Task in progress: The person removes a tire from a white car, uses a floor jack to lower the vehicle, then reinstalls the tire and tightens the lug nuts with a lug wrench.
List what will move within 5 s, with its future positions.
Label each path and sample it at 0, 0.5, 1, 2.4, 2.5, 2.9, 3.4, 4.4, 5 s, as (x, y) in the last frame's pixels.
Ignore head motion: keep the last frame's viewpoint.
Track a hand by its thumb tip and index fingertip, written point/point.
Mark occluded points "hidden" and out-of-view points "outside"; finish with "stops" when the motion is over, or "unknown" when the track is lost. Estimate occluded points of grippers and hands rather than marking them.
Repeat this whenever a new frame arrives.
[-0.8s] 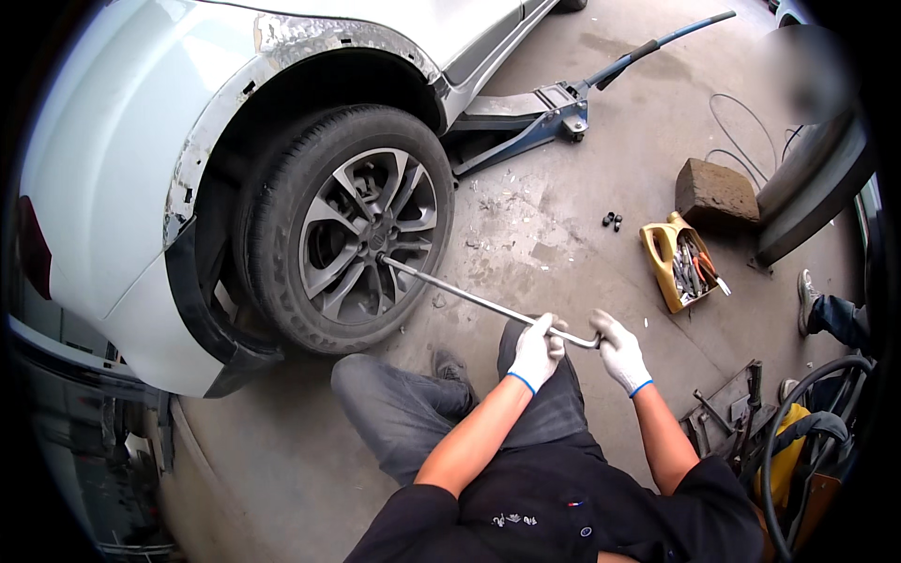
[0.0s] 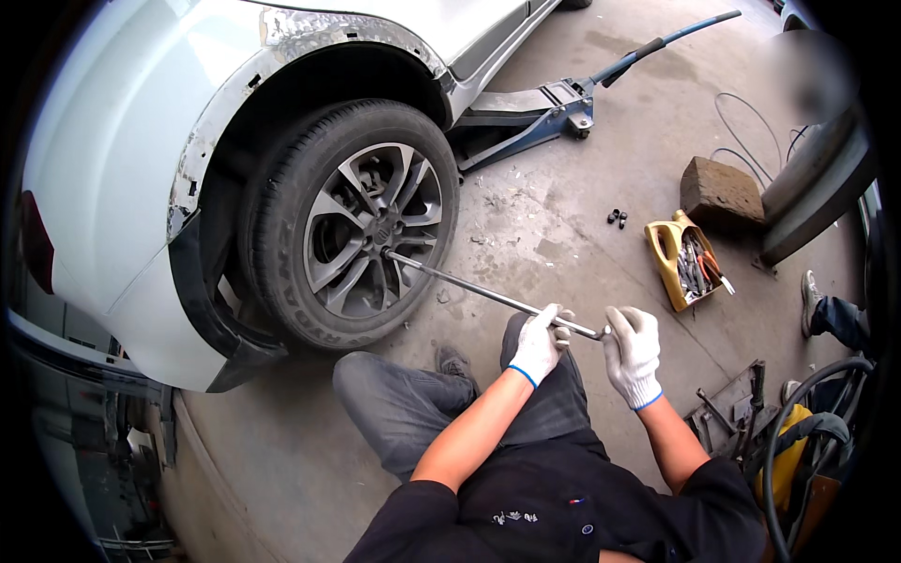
long L-shaped metal lug wrench: (503, 300) (502, 301) (501, 301) (502, 304) (501, 304) (551, 313) (625, 291) (506, 129) (381, 105)
metal wrench socket: (390, 253) (389, 253) (390, 254) (393, 254) (391, 256) (460, 269) (425, 267) (431, 249) (388, 254)
left hand: (553, 307)/(558, 312) (551, 309)/(556, 313) (550, 311)/(556, 316) (497, 292)/(508, 300) (483, 285)/(493, 294) (529, 285)/(537, 286) (404, 252)/(410, 260) (448, 254)/(456, 264) (398, 248)/(402, 255)
right hand: (614, 330)/(612, 312) (600, 337)/(612, 306) (597, 356)/(601, 333) (565, 376)/(575, 370) (571, 384)/(574, 364) (619, 368)/(629, 360) (670, 370)/(677, 382) (418, 176)/(419, 189) (229, 34)/(230, 31)

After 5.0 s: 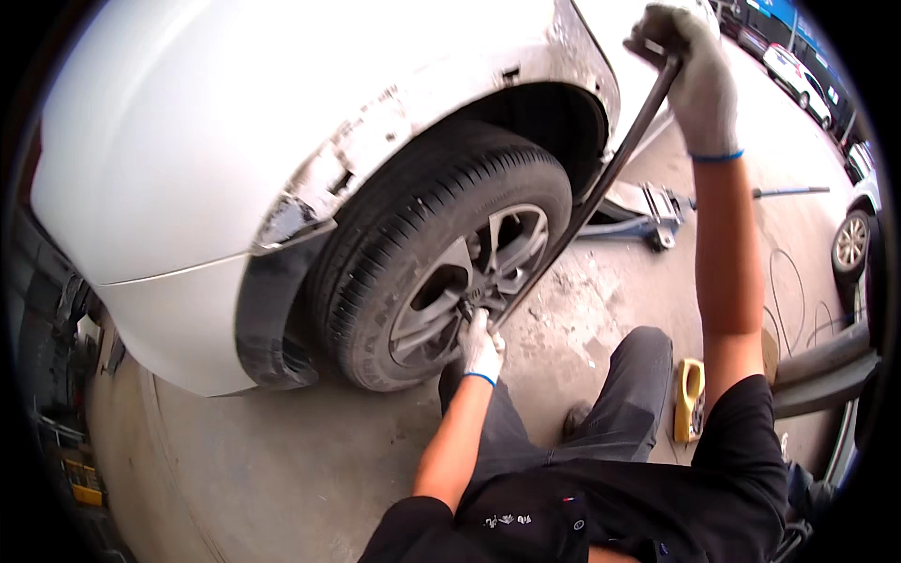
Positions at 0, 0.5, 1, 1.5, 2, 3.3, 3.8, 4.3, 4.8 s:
long L-shaped metal lug wrench: (597, 194) (523, 200) (575, 229) (580, 256) (565, 230) (575, 242) (580, 235) (569, 248) (619, 225)
metal wrench socket: (467, 310) hidden hidden hidden hidden hidden hidden hidden (490, 293)
left hand: (481, 309)/(482, 318) (459, 308)/(477, 310) (450, 306)/(462, 308) (470, 310)/(483, 317) (472, 313)/(486, 317) (471, 311)/(480, 315) (473, 305)/(480, 310) (467, 311)/(475, 315) (498, 295)/(508, 297)
right hand: outside (476, 65)/(500, 65) (630, 117)/(638, 127) (629, 154)/(635, 157) (598, 108)/(618, 118) (623, 143)/(631, 149) (625, 136)/(635, 142) (621, 158)/(623, 161) (677, 115)/(686, 126)

